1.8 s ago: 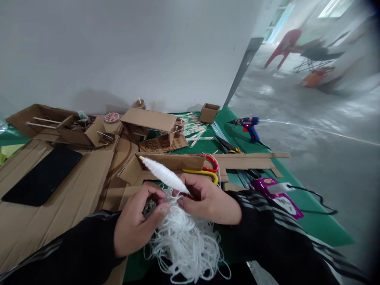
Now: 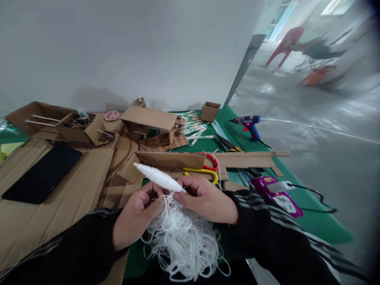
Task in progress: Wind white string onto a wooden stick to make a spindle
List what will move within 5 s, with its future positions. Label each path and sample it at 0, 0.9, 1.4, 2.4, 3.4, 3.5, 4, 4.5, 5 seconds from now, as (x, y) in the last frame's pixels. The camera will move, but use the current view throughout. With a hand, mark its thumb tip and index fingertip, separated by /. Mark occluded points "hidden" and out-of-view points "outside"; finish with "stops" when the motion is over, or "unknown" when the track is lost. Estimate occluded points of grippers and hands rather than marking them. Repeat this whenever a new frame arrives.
wooden stick wound with white string: (159, 177) (162, 175) (168, 169) (160, 170) (164, 169) (163, 172) (159, 178) (160, 177) (162, 174)
tangled pile of white string: (185, 239) (183, 237) (181, 234) (184, 240) (185, 244) (185, 244) (183, 245) (181, 244) (183, 247)
left hand: (170, 197)/(162, 201) (159, 199)/(154, 202) (149, 197)/(155, 186) (168, 202)/(173, 200) (160, 198)/(163, 199) (160, 200)/(163, 203) (154, 197)/(157, 197) (160, 197)/(164, 200) (170, 205)/(168, 200)
right hand: (173, 195)/(177, 198) (173, 197)/(174, 199) (177, 196)/(179, 199) (173, 191)/(172, 200) (171, 194)/(172, 197) (168, 206)/(170, 199) (172, 212)/(171, 205) (173, 205)/(172, 202) (168, 214)/(169, 200)

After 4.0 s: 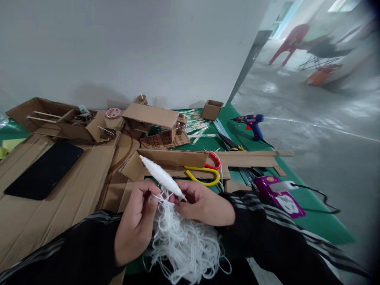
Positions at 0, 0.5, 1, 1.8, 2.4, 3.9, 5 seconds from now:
wooden stick wound with white string: (161, 176) (162, 175) (164, 172) (169, 170) (164, 174) (163, 179) (176, 179)
left hand: (156, 195)/(159, 195) (162, 195)/(167, 198) (172, 203)/(170, 198) (158, 193)/(164, 202) (168, 197)/(156, 203) (154, 191)/(162, 196) (178, 213)/(180, 219)
right hand: (174, 210)/(173, 203) (175, 203)/(174, 200) (170, 212)/(172, 198) (173, 207)/(178, 201) (171, 213)/(174, 204) (175, 199)/(178, 209) (186, 213)/(187, 199)

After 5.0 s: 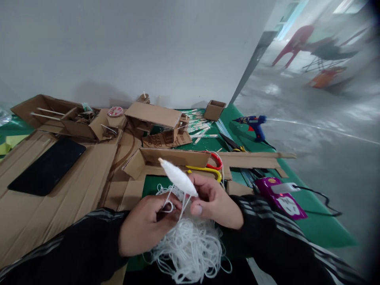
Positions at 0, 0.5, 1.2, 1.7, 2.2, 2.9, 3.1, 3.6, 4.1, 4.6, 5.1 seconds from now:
wooden stick wound with white string: (179, 178) (183, 159) (267, 145) (236, 140) (240, 131) (180, 186) (185, 181) (197, 165) (197, 175) (205, 163) (193, 162)
tangled pile of white string: (188, 245) (193, 241) (190, 241) (187, 236) (191, 235) (192, 238) (190, 231) (192, 216) (188, 219) (191, 220) (190, 224)
left hand: (180, 212)/(182, 218) (174, 219)/(178, 198) (175, 208)/(174, 225) (163, 198)/(168, 194) (180, 228)/(177, 210) (172, 207)/(166, 210) (168, 205)/(163, 206) (163, 192)/(161, 199) (164, 181)/(167, 186) (180, 211)/(172, 194) (171, 195)/(170, 196)
right hand: (189, 211)/(189, 198) (189, 184)/(185, 164) (246, 157)/(228, 160) (227, 160)/(222, 161) (230, 159)/(223, 170) (190, 205)/(191, 207) (195, 199)/(194, 200) (201, 181)/(207, 184) (202, 194)/(205, 191) (196, 182)/(201, 187) (181, 179)/(178, 184)

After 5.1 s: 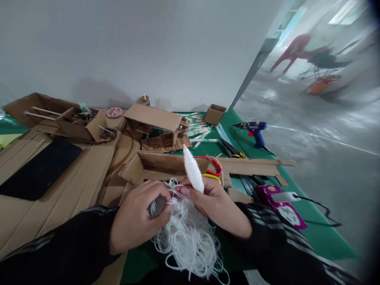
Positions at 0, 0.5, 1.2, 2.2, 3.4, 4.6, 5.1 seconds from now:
wooden stick wound with white string: (193, 169) (184, 176) (186, 174) (188, 172) (179, 163) (181, 167) (178, 171)
tangled pile of white string: (189, 237) (187, 238) (185, 241) (184, 241) (185, 244) (182, 238) (179, 237)
left hand: (169, 204)/(168, 206) (170, 195)/(166, 198) (168, 194)/(167, 199) (172, 190)/(166, 194) (165, 204)/(171, 192) (152, 187)/(157, 178) (154, 183)/(147, 198)
right hand: (181, 188)/(177, 192) (175, 208)/(177, 197) (179, 203)/(180, 194) (181, 190)/(182, 198) (173, 180)/(175, 187) (179, 198)/(178, 186) (177, 203)/(177, 191)

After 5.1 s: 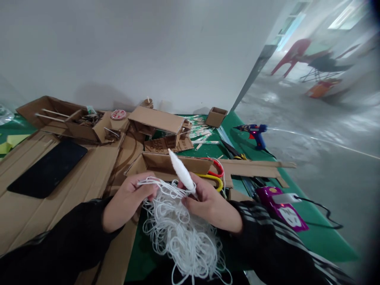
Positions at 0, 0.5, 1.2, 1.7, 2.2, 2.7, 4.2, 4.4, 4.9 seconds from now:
wooden stick wound with white string: (182, 171) (181, 167) (184, 199) (180, 189) (166, 203) (168, 192) (183, 186) (183, 186) (185, 182)
tangled pile of white string: (183, 234) (183, 234) (183, 237) (185, 238) (186, 249) (186, 254) (185, 248) (185, 247) (187, 244)
left hand: (159, 182)/(152, 196) (161, 183)/(163, 194) (158, 184)/(165, 191) (166, 188)/(172, 198) (177, 207)/(183, 189) (177, 210)/(176, 212) (187, 193)/(189, 192) (187, 193)/(181, 200) (185, 187)/(183, 185)
right hand: (181, 202)/(180, 190) (191, 179)/(186, 179) (196, 197)/(182, 193) (193, 190)/(181, 185) (180, 212)/(171, 202) (165, 218)/(159, 186) (178, 196)/(169, 183) (178, 201)/(172, 170) (180, 198)/(179, 159)

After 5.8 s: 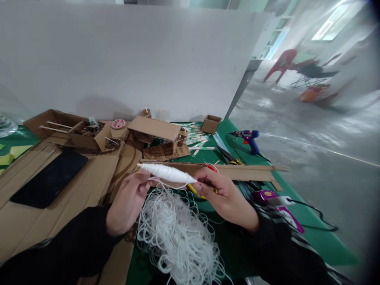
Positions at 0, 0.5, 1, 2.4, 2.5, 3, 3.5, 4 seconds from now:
wooden stick wound with white string: (167, 173) (161, 177) (157, 179) (153, 184) stops
left hand: (152, 173)/(148, 181) (171, 188)/(173, 187) (173, 191)/(177, 201) (172, 191)/(171, 183) stops
right hand: (194, 183)/(193, 187) (189, 188)/(187, 187) (188, 190)/(186, 196) (189, 191)/(187, 194) (189, 190)/(187, 194) (188, 191)/(185, 189) (189, 193)/(188, 192) (191, 192)/(189, 196)

